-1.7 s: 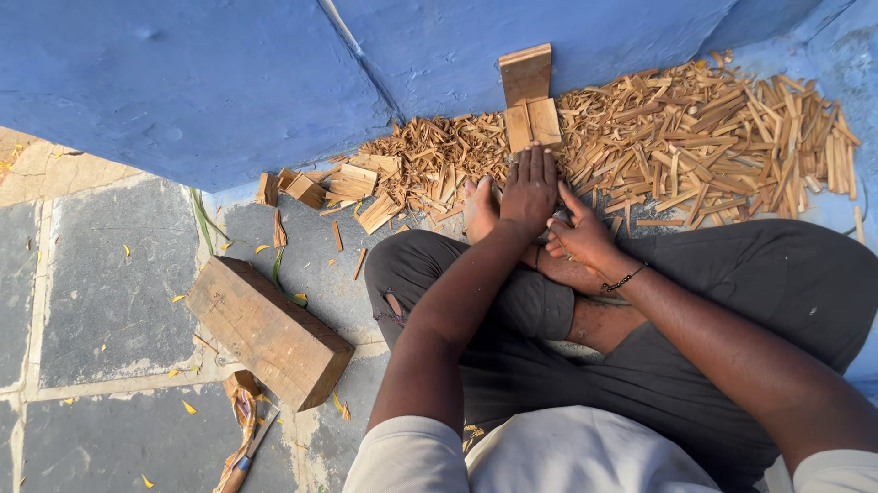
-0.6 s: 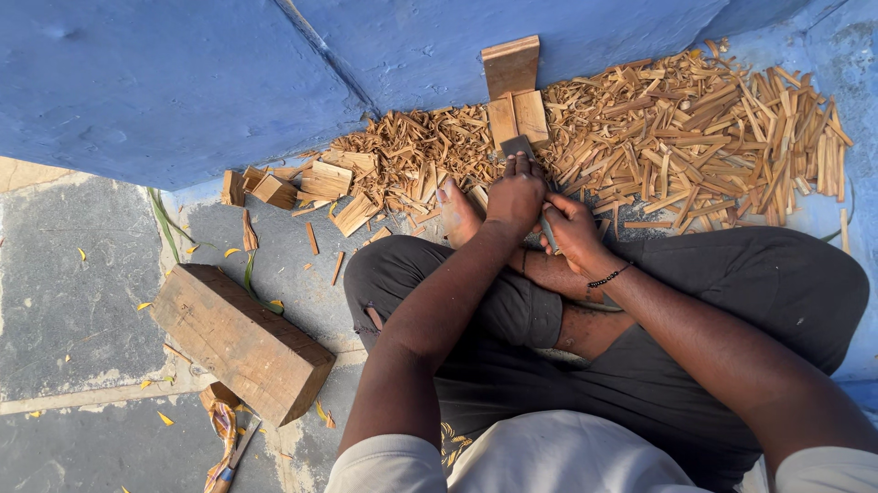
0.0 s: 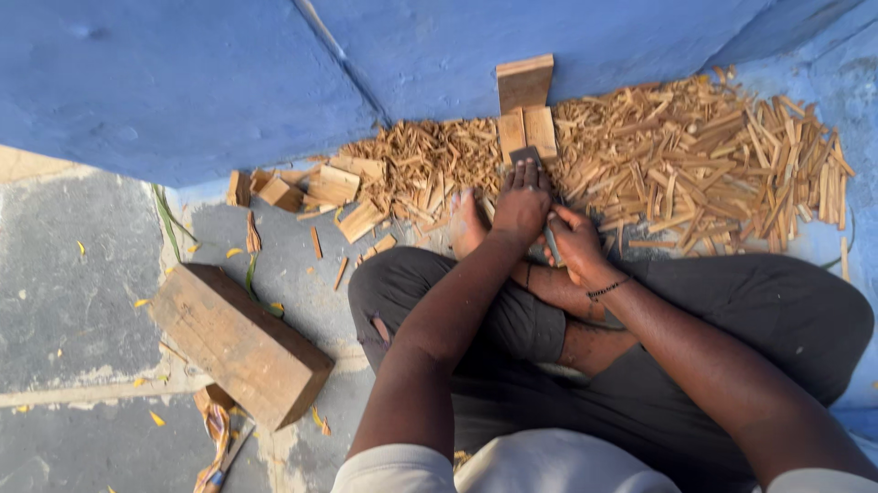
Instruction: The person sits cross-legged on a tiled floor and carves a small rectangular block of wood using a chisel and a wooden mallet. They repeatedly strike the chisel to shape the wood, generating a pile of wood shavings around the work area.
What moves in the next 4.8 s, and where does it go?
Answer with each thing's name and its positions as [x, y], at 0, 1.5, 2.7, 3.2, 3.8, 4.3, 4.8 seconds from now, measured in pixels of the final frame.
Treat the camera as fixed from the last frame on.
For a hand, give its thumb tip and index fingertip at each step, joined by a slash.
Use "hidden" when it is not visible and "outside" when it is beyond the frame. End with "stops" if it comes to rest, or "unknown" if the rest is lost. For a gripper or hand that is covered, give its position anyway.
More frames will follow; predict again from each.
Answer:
wide flat chisel with grey handle: [539, 201] [538, 179] [576, 159] [570, 164] [554, 175] [549, 178] [563, 185]
left hand: [539, 205]/[535, 169] [534, 170]/[541, 134] [507, 144]/[511, 120] [526, 156]/[531, 144] [515, 150]/[516, 144] [523, 147]/[522, 137] [535, 167]/[530, 123]
right hand: [550, 216]/[541, 206] [545, 190]/[539, 178] [579, 173]/[570, 168] [570, 179]/[567, 169] [555, 190]/[552, 180] [549, 192]/[549, 183] [565, 200]/[564, 190]

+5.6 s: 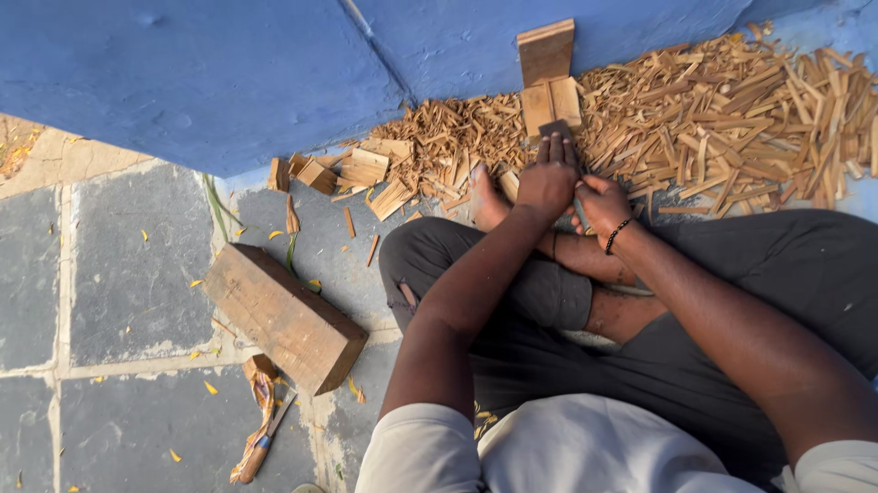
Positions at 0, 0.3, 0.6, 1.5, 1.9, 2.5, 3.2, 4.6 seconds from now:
wide flat chisel with grey handle: [568, 178] [567, 178] [564, 173] [567, 174] [559, 164] [568, 136] [598, 165] [571, 178]
left hand: [570, 177]/[562, 140] [564, 176]/[560, 144] [560, 176]/[556, 141] [564, 169]/[558, 136] [562, 162]/[558, 130] [563, 140]/[569, 103] [545, 152]/[560, 124] [572, 177]/[572, 138]
right hand: [576, 184]/[566, 189] [575, 189]/[566, 198] [572, 188]/[563, 195] [569, 186]/[561, 195] [566, 179]/[558, 190] [572, 156]/[560, 155] [597, 179]/[603, 162] [577, 188]/[572, 172]

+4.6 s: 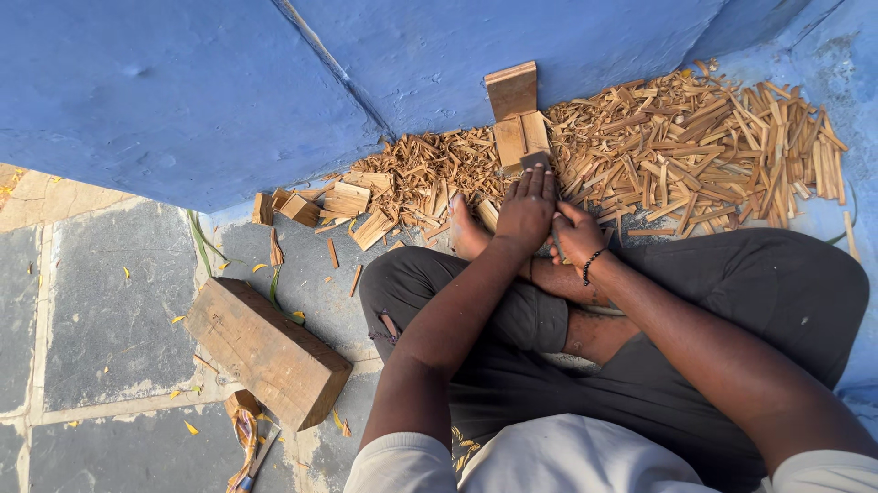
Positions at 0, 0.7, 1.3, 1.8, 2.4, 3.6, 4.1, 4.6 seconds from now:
wide flat chisel with grey handle: [547, 207] [532, 188] [530, 180] [544, 161] [567, 173] [540, 208] [535, 189] [530, 180]
left hand: [549, 205]/[546, 169] [535, 190]/[531, 156] [527, 176]/[525, 141] [502, 161]/[502, 137] [521, 161]/[530, 145] [542, 206]/[535, 169] [538, 189]/[533, 151] [529, 169]/[523, 130]
right hand: [554, 216]/[548, 201] [542, 198]/[533, 188] [538, 189]/[528, 188] [549, 180]/[553, 160] [569, 187]/[573, 172] [547, 214]/[543, 205] [543, 195]/[533, 189] [533, 177]/[526, 173]

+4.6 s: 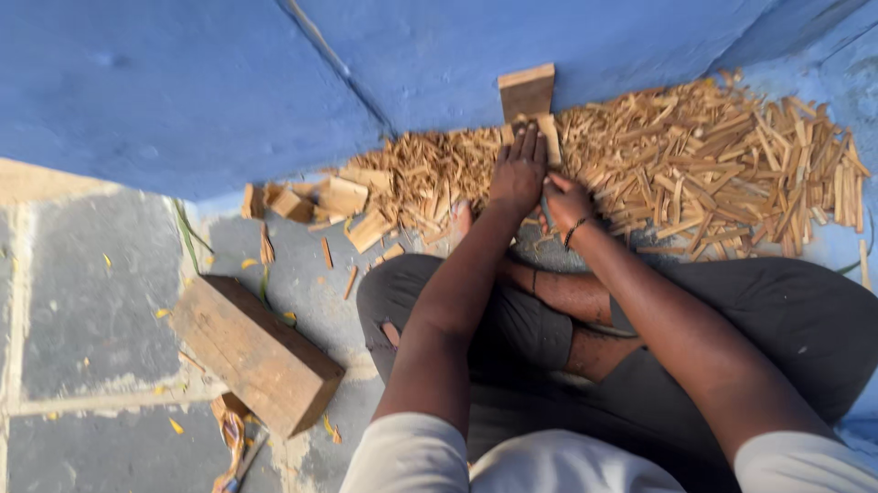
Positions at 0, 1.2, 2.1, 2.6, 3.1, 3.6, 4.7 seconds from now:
wide flat chisel with grey handle: [540, 182] [598, 157] [557, 184] [557, 199] [544, 209] stops
thin wooden stick: hidden [537, 153] [526, 137] stops
left hand: [541, 171]/[537, 129] [538, 162]/[545, 156] [532, 155]/[526, 154] [556, 195]/[559, 151] [545, 209]/[540, 169] [548, 210]/[542, 167] [543, 201]/[534, 161]
right hand: [545, 179]/[537, 174] [601, 171]/[596, 161] [559, 195]/[556, 182] [561, 208]/[555, 200] [551, 219]/[539, 216] [554, 219]/[545, 214] [552, 212]/[543, 206]

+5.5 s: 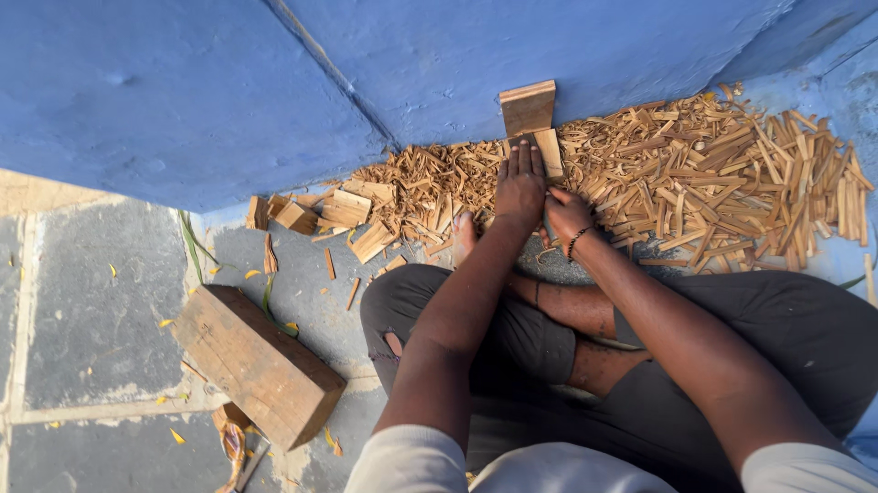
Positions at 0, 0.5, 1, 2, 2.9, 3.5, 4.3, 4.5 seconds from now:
wide flat chisel with grey handle: [536, 192] [542, 181] [608, 165] [659, 132] [747, 145] [585, 197] [581, 204] [581, 216]
thin wooden stick: hidden hidden hidden [591, 170] [548, 160] [527, 155] [542, 158] [543, 160]
left hand: [534, 186]/[531, 146] [515, 163]/[500, 137] [549, 155]/[538, 138] [599, 180]/[598, 169] [620, 185]/[631, 162] [514, 163]/[511, 165] [552, 183]/[545, 158] [550, 210]/[544, 157]
right hand: [544, 196]/[535, 192] [548, 196]/[541, 186] [617, 174]/[597, 168] [607, 174]/[631, 154] [690, 179]/[722, 180] [572, 220]/[577, 212] [584, 220]/[574, 212] [585, 231]/[580, 220]

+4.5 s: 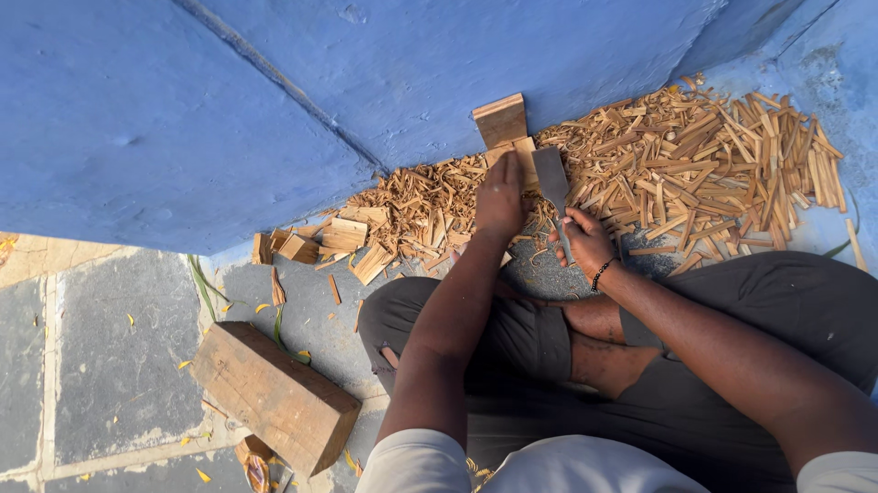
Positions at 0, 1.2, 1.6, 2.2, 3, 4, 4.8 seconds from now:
wide flat chisel with grey handle: [560, 207] [533, 211] [532, 206] [529, 194] [654, 172] [604, 196] [750, 143]
left hand: [528, 203]/[514, 154] [533, 213]/[526, 173] [527, 204]/[526, 165] [512, 187]/[515, 145] [523, 160]/[520, 144] [407, 249]/[401, 245] [502, 220]/[504, 220]
right hand: [565, 220]/[560, 211] [541, 226]/[532, 228] [537, 219]/[529, 222] [533, 201]/[524, 200] [666, 179]/[640, 172] [589, 208]/[594, 210] [747, 132]/[750, 135]

